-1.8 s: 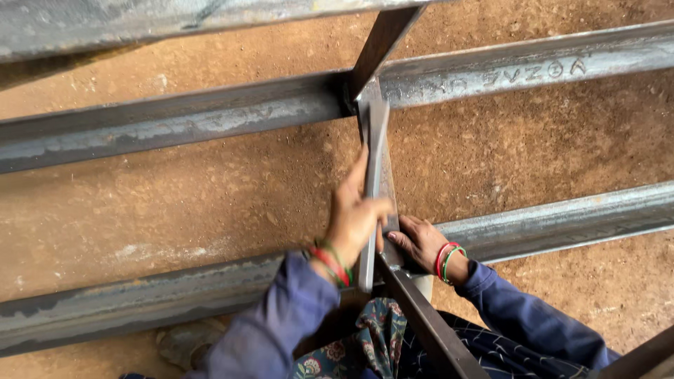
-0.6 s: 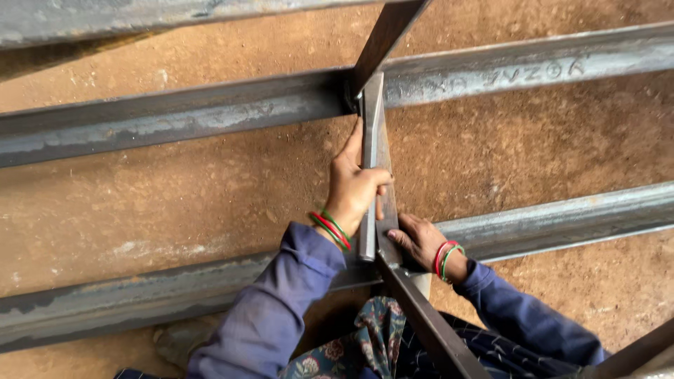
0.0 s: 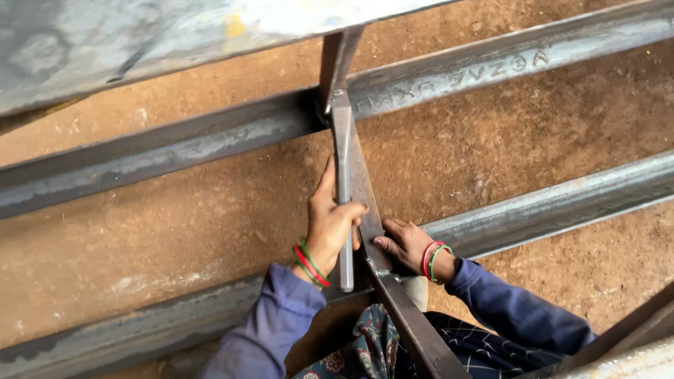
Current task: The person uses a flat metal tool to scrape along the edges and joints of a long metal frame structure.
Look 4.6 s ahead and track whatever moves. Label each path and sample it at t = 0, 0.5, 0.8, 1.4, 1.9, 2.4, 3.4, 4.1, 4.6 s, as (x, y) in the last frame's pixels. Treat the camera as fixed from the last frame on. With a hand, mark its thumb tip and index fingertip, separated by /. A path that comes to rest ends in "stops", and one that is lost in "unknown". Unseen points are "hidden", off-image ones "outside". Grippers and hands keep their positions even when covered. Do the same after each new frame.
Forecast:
flat steel chisel: (344, 195) (347, 179) (347, 181) (347, 182) (337, 187) (273, 172) (196, 145) (261, 146) (270, 124)
left hand: (360, 204)/(339, 145) (362, 198)/(333, 140) (363, 195)/(334, 138) (363, 188)/(336, 136) (352, 201)/(336, 153) (285, 204)/(263, 180) (210, 163)/(177, 133) (274, 145)/(244, 117) (270, 149)/(244, 118)

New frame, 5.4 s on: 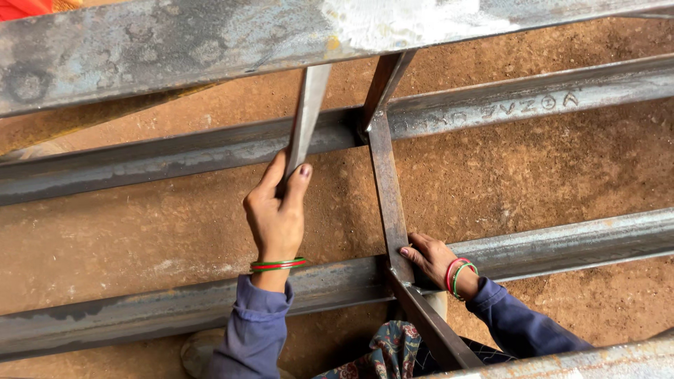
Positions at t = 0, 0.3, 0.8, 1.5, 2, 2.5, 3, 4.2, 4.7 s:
flat steel chisel: (301, 139) (335, 127) (347, 125) (241, 208) (341, 192) (345, 194) (323, 200) (353, 231) (412, 206)
left hand: (311, 165)/(296, 141) (333, 157)/(310, 133) (345, 151)/(328, 127) (253, 203)/(228, 192) (349, 195)/(333, 165) (358, 193)/(333, 167) (333, 207)/(309, 179) (367, 236)/(346, 200) (425, 219)/(403, 185)
right hand: (403, 250)/(410, 245) (405, 251)/(409, 242) (404, 248)/(405, 238) (403, 248)/(404, 242) (403, 249)/(404, 245) (404, 250)/(405, 246) (403, 249)/(404, 246) (408, 248)/(411, 229) (418, 209)/(402, 204)

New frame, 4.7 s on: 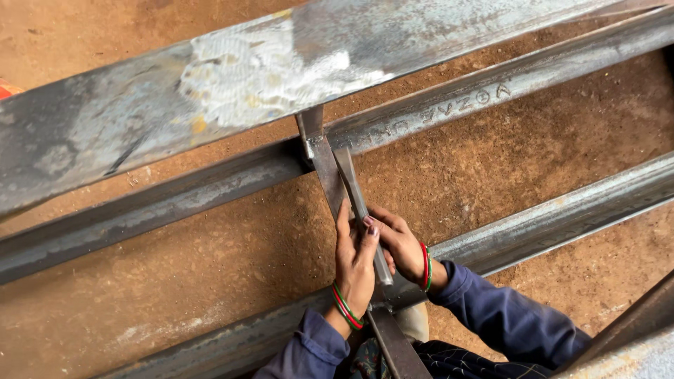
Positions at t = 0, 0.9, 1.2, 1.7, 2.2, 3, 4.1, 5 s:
flat steel chisel: (363, 216) (378, 219) (373, 198) (384, 207) (401, 211) (394, 211) (439, 186) (432, 201)
left hand: (374, 230)/(350, 197) (369, 253)/(342, 223) (370, 254)/(343, 225) (366, 251)/(343, 223) stops
right hand: (370, 218)/(356, 213) (380, 230)/(371, 208) (374, 211)/(368, 192) (386, 212)/(377, 198) (403, 217)/(392, 210) (396, 213)/(385, 201) (439, 196)/(430, 186) (432, 201)/(423, 197)

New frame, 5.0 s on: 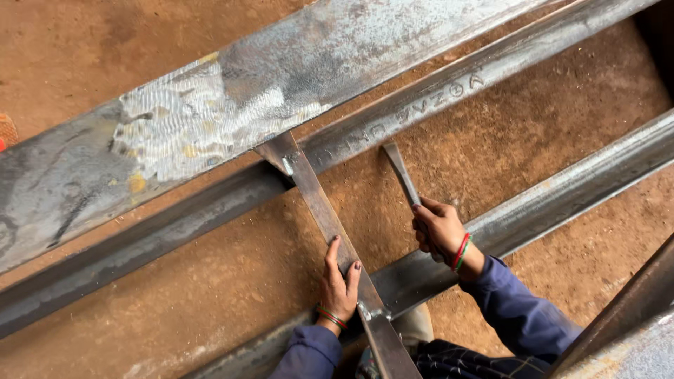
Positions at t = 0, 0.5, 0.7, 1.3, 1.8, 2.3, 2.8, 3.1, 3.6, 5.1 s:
flat steel chisel: (415, 202) (404, 193) (409, 186) (389, 198) (446, 160) (396, 185) (351, 209) (395, 179) (400, 205) (434, 206)
left hand: (355, 262)/(333, 236) (356, 262)/(334, 236) (357, 262)/(334, 236) (355, 261)/(333, 235) (355, 261)/(333, 235) (354, 260)/(332, 233) (353, 262)/(330, 236) (351, 262)/(329, 237) (348, 263)/(325, 237) (406, 250)/(410, 226)
right hand: (415, 202)/(407, 199) (410, 202)/(402, 190) (413, 196)/(402, 189) (392, 216)/(392, 193) (441, 174)/(439, 161) (398, 204)/(396, 186) (360, 221)/(358, 199) (399, 199)/(400, 179) (416, 234)/(410, 202) (460, 184)/(447, 179)

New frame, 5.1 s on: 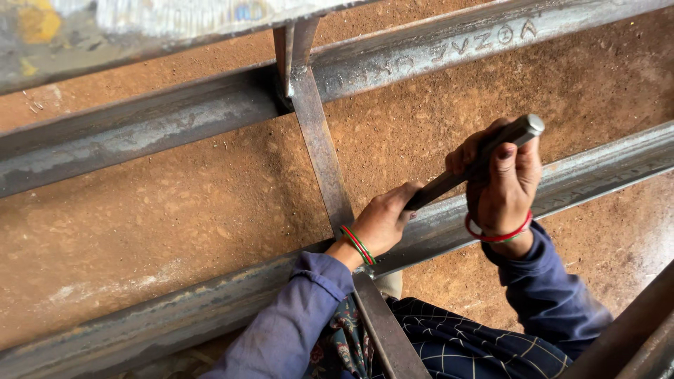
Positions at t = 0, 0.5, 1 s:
flat steel chisel: (463, 171) (460, 180) (439, 209)
left hand: (411, 213)/(423, 189) (403, 224)/(410, 204) (394, 238)/(406, 217)
right hand: (514, 150)/(495, 141) (508, 162)/(485, 156) (506, 185)/(480, 176)

